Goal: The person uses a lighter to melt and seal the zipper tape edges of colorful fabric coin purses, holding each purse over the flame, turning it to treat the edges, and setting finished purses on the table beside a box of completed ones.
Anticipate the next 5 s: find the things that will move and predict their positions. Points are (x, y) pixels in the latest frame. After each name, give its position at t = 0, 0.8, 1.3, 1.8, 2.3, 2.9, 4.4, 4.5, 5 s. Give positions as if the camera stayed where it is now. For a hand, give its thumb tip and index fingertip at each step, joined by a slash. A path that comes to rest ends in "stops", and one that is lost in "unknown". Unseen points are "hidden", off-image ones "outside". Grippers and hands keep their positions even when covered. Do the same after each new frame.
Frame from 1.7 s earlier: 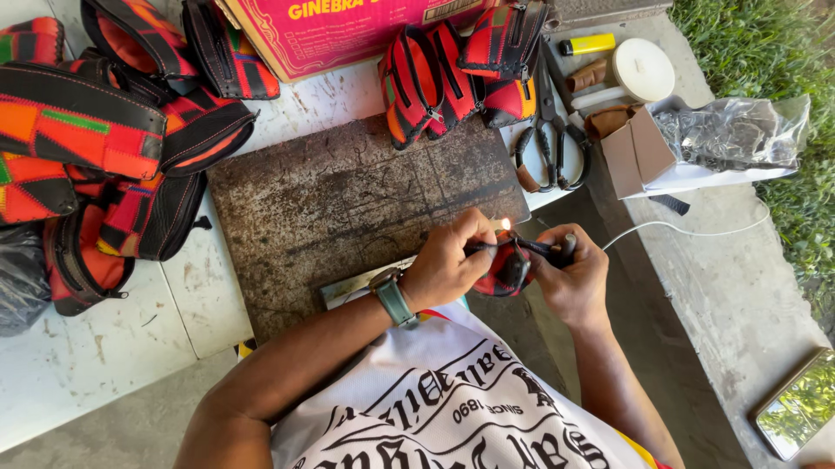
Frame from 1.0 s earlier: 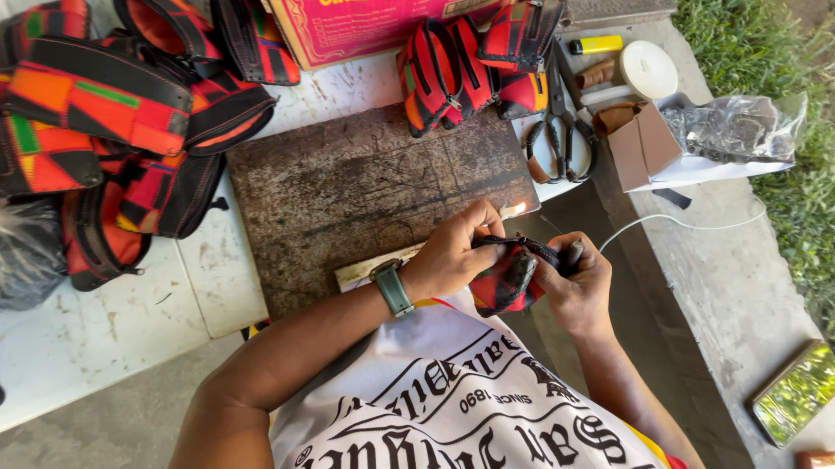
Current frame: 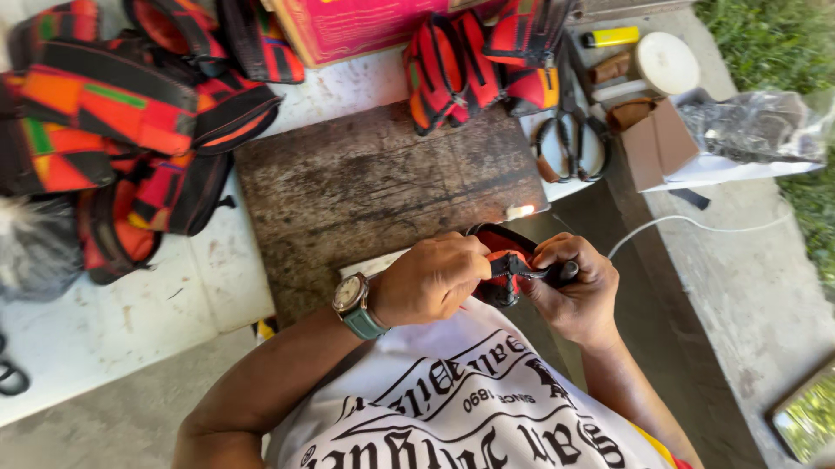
red and black patchwork coin purse: (501, 263) (428, 258) (413, 255) (424, 261) (428, 264) (395, 191) (534, 274) (534, 272) (520, 272)
dark cylindrical metal tool: (565, 271) (490, 242) (469, 224) (539, 210) (471, 212) (467, 182) (592, 241) (593, 238) (585, 253)
left hand: (480, 281)/(484, 276) (412, 277)/(412, 273) (400, 273)/(401, 268) (405, 283)/(413, 277) (397, 240)/(411, 219) (388, 231)/(371, 233) (524, 241)/(511, 244) (526, 236)/(515, 240) (507, 254)/(497, 232)
right hand: (520, 275)/(544, 266) (470, 266)/(457, 244) (445, 239)/(447, 243) (514, 231)/(500, 219) (457, 221)/(454, 222) (465, 184)/(435, 161) (552, 237)/(550, 242) (554, 233)/(552, 238) (542, 245)/(546, 251)

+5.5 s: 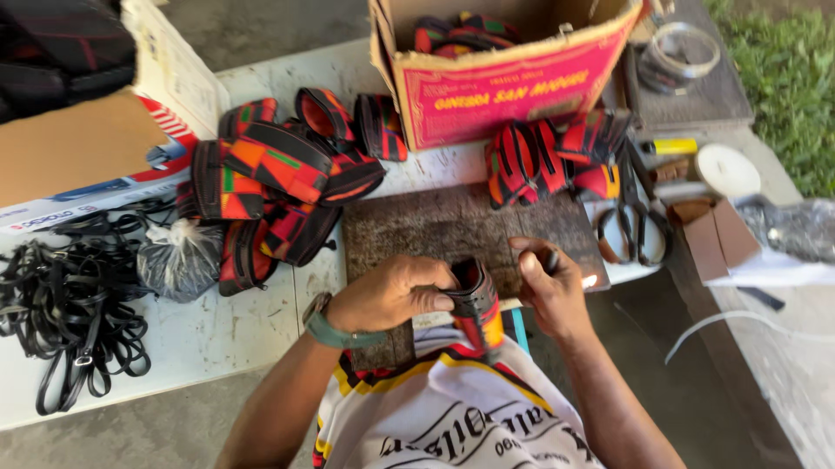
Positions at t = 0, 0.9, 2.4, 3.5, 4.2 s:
red and black patchwork coin purse: (475, 306) (466, 274) (473, 289) (543, 334) (553, 339)
dark cylindrical metal tool: (551, 261) (510, 262) (512, 284) (643, 322) (627, 349)
left hand: (453, 309)/(451, 298) (460, 248)/(447, 247) (461, 312)/(471, 297) (547, 313)/(551, 311) (539, 356)/(554, 353)
right hand: (509, 252)/(505, 236) (485, 252)/(502, 250) (474, 320)/(476, 266) (632, 299)/(613, 310) (582, 383)/(574, 319)

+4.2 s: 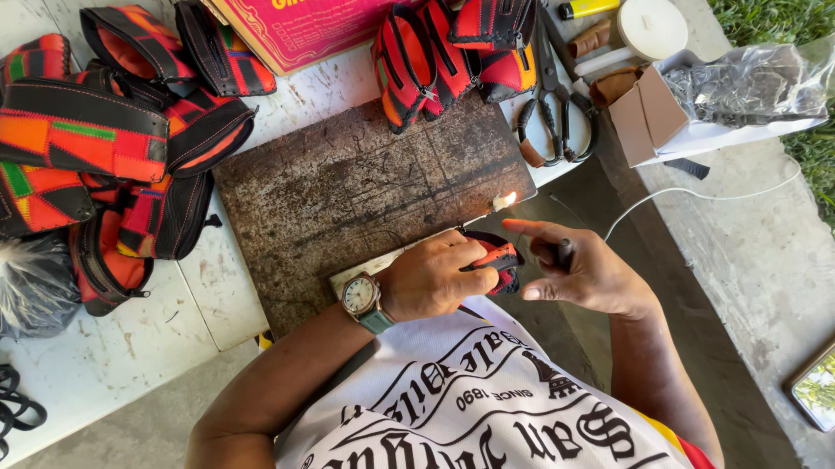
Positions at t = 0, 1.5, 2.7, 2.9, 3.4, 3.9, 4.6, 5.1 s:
red and black patchwork coin purse: (488, 263) (512, 247) (504, 241) (508, 242) (510, 240) (511, 240) (508, 240) (487, 259)
dark cylindrical metal tool: (562, 253) (605, 218) (613, 218) (606, 218) (602, 210) (601, 210) (597, 210) (558, 210)
left hand: (477, 283)/(490, 279) (502, 244)/(511, 241) (496, 223)/(502, 221) (499, 231)/(506, 227) (499, 227)/(505, 225) (499, 225)/(505, 222) (500, 219)/(510, 209) (490, 292)/(499, 288)
right hand: (523, 297)/(509, 232) (625, 187)/(594, 200) (652, 175)/(617, 204) (664, 179)/(607, 209) (596, 203)/(589, 201) (591, 221)/(589, 203) (587, 217)/(589, 200) (558, 217)/(555, 180)

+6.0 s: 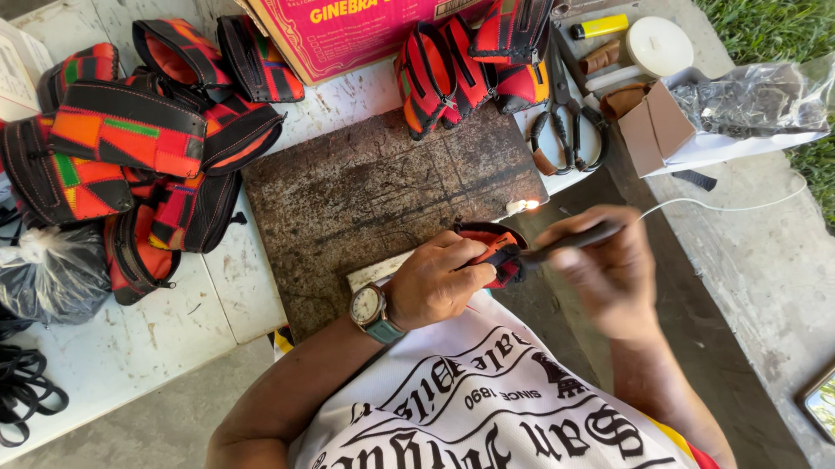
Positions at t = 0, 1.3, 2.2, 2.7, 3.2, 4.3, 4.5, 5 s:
red and black patchwork coin purse: (489, 254) (505, 267) (515, 251) (514, 249) (515, 248) (495, 249) (490, 253) (451, 250)
dark cylindrical metal tool: (574, 241) (629, 239) (622, 222) (618, 222) (617, 222) (572, 212) (550, 225) (512, 232)
left hand: (485, 281)/(490, 275) (504, 240)/(500, 238) (509, 231)/(511, 228) (509, 229)/(509, 226) (508, 229)/(508, 225) (499, 292)/(503, 284) (486, 281)/(495, 272) (443, 281)/(455, 271)
right hand: (559, 256)/(578, 229) (634, 211)/(611, 220) (652, 212)/(623, 216) (645, 211)/(620, 214) (642, 212)/(618, 214) (569, 207)/(569, 198) (532, 232)/(546, 217) (486, 240)/(503, 223)

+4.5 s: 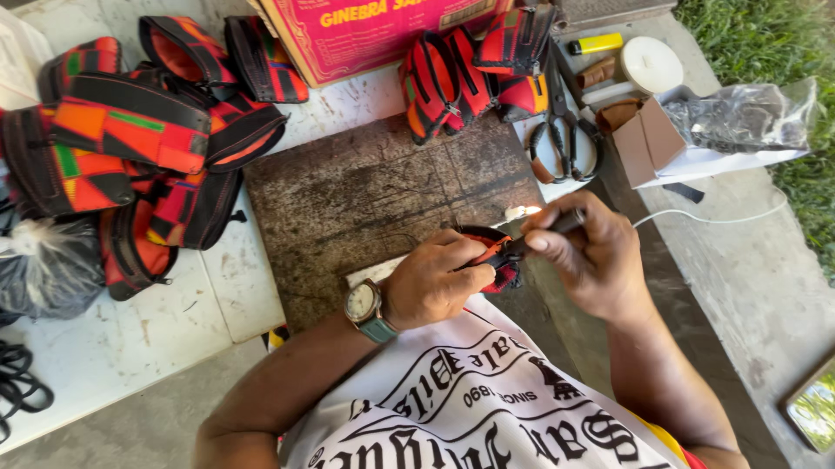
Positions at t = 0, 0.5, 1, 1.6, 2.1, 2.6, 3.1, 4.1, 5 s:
red and black patchwork coin purse: (489, 257) (451, 253) (414, 221) (388, 227) (361, 199) (356, 200) (352, 206) (367, 242) (371, 244)
dark cylindrical metal tool: (548, 231) (512, 236) (522, 238) (458, 225) (419, 211) (417, 214) (414, 220) stops
left hand: (484, 284)/(494, 275) (443, 284)/(456, 273) (408, 261)/(410, 253) (391, 265)/(392, 261) (362, 240)/(369, 216) (359, 247)/(368, 228) (361, 250)/(370, 227) (333, 243)/(342, 226) (344, 247)/(345, 232)
right hand: (531, 237)/(544, 223) (487, 243)/(503, 227) (504, 225)/(529, 218) (427, 244)/(422, 208) (385, 243)/(402, 209) (383, 245)/(403, 212) (382, 249)/(400, 217) (394, 242)/(396, 223) (392, 244)/(396, 227)

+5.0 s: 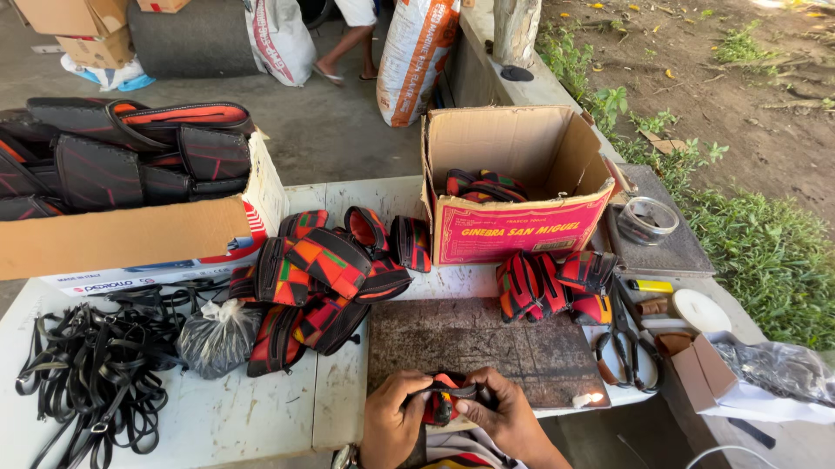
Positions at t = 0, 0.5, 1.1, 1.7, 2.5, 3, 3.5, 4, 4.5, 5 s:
red and black patchwork coin purse: (441, 397) (438, 401) (450, 408) (448, 414) (446, 414) (450, 435) (427, 406) (301, 251) (362, 231) (360, 228)
dark cylindrical metal tool: (484, 393) (480, 399) (490, 407) (488, 413) (494, 414) (478, 386) (485, 393) (501, 401) (490, 412) hidden
left hand: (419, 393)/(425, 378) (415, 399)/(418, 384) (428, 414)/(430, 401) (424, 417)/(431, 398) (424, 419)/(432, 396) (428, 450)/(448, 434) (418, 407)/(426, 378) (298, 252)/(278, 228) (376, 205)/(343, 196) (332, 206)/(324, 200)
right hand: (458, 404)/(465, 390) (453, 408)/(464, 395) (462, 421)/(473, 402) (461, 425)/(471, 409) (472, 425)/(475, 409) (466, 386)/(465, 402) (474, 388)/(462, 387) (486, 403)/(478, 395) (463, 408)/(463, 396) (508, 297)/(541, 278)

